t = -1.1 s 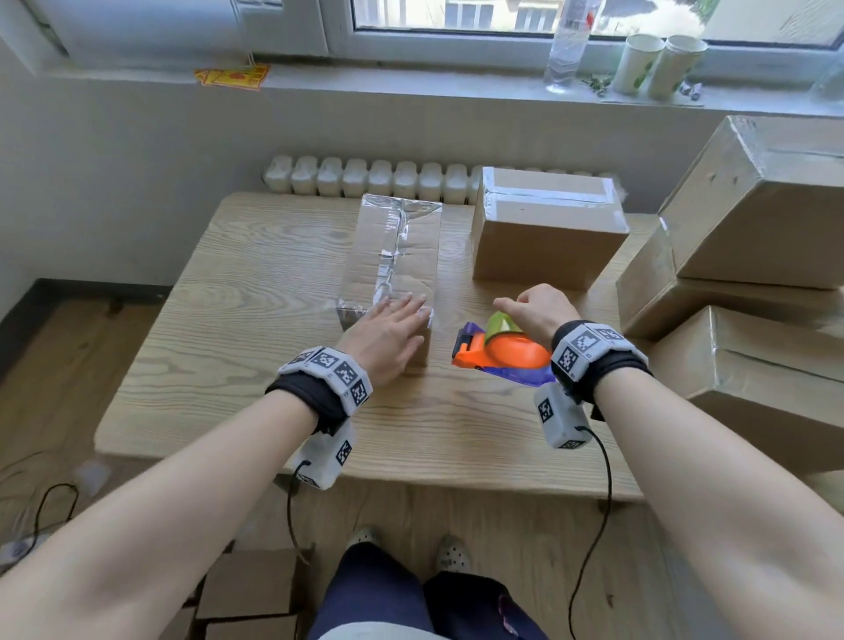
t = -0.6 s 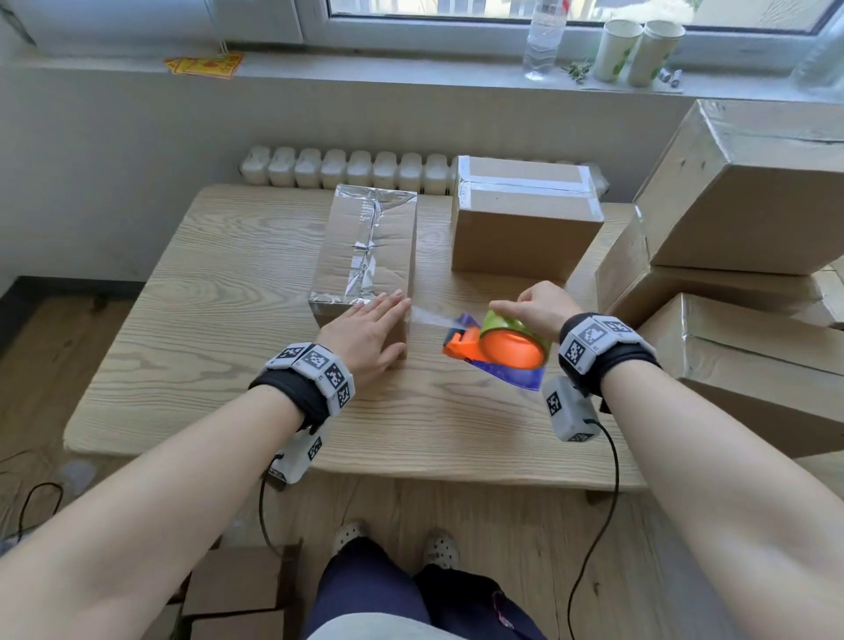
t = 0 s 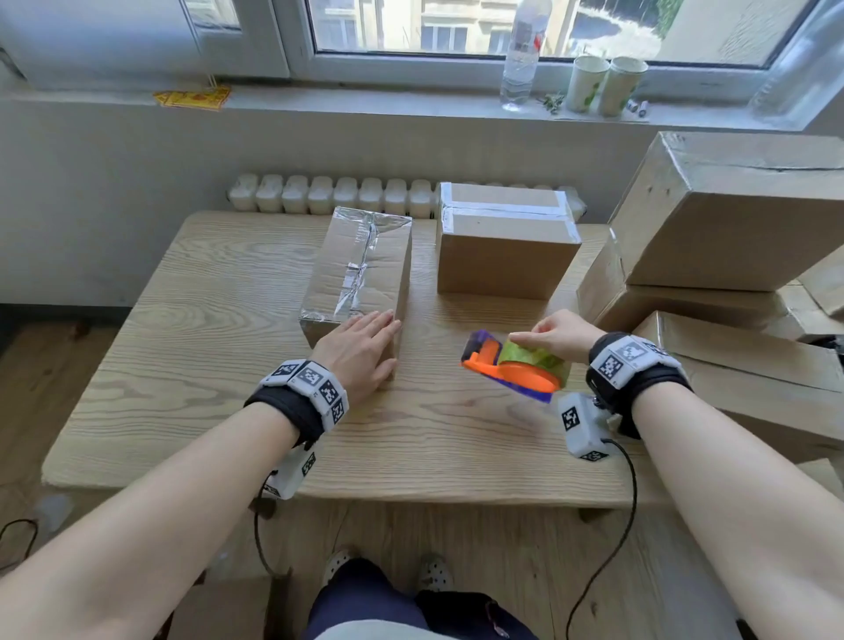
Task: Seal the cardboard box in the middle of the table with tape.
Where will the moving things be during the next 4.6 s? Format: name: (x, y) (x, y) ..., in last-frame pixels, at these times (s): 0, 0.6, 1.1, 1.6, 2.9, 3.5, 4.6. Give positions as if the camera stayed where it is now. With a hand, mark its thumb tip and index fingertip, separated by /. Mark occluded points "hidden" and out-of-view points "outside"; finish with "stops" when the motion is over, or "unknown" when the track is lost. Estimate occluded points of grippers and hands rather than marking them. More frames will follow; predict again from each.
orange and purple tape dispenser: (514, 366) (491, 348) (480, 347) (472, 337) (463, 340) (480, 355) (476, 310)
left hand: (399, 354)/(401, 309) (402, 362)/(405, 309) (403, 365)/(406, 309) (406, 367)/(412, 310) (399, 375)/(406, 310) (391, 365)/(406, 310) (392, 364)/(406, 312)
right hand: (506, 335)/(527, 355) (481, 308)/(523, 321) (479, 320)/(496, 333) (470, 304)/(504, 322) (463, 308)/(496, 330) (477, 319)/(513, 336) (485, 284)/(499, 315)

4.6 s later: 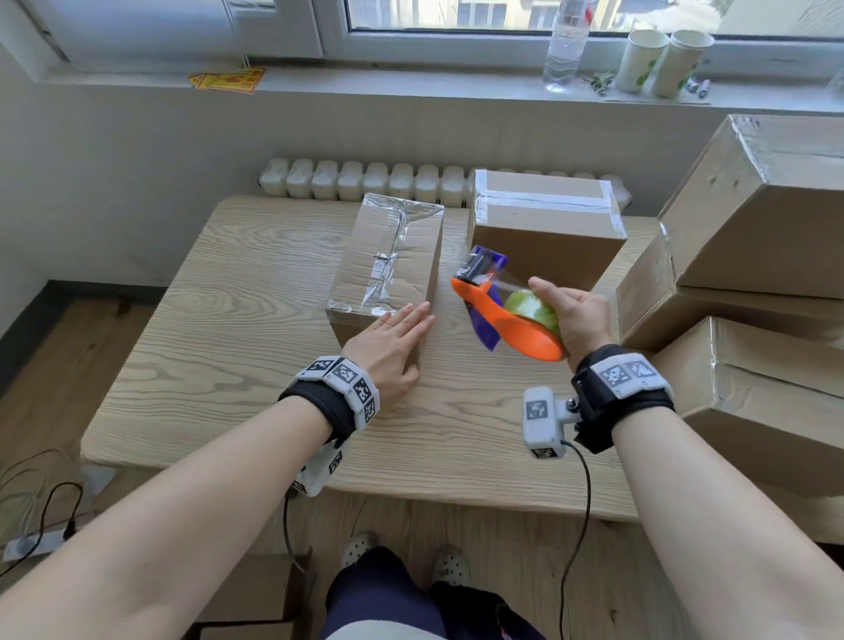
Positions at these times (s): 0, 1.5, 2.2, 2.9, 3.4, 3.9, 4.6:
orange and purple tape dispenser: (509, 309) (471, 376) (460, 389) stops
left hand: (417, 361)/(434, 307) (339, 336)/(328, 294) (335, 313)/(335, 300) (319, 309)/(341, 302) (337, 304)/(342, 301) (338, 301)/(341, 300) (340, 301)/(313, 257)
right hand: (520, 281)/(533, 314) (459, 398)/(472, 387) (426, 336)/(429, 312) (428, 335)/(412, 321) (407, 326)/(415, 321) (418, 331)/(419, 312) (348, 304)/(359, 269)

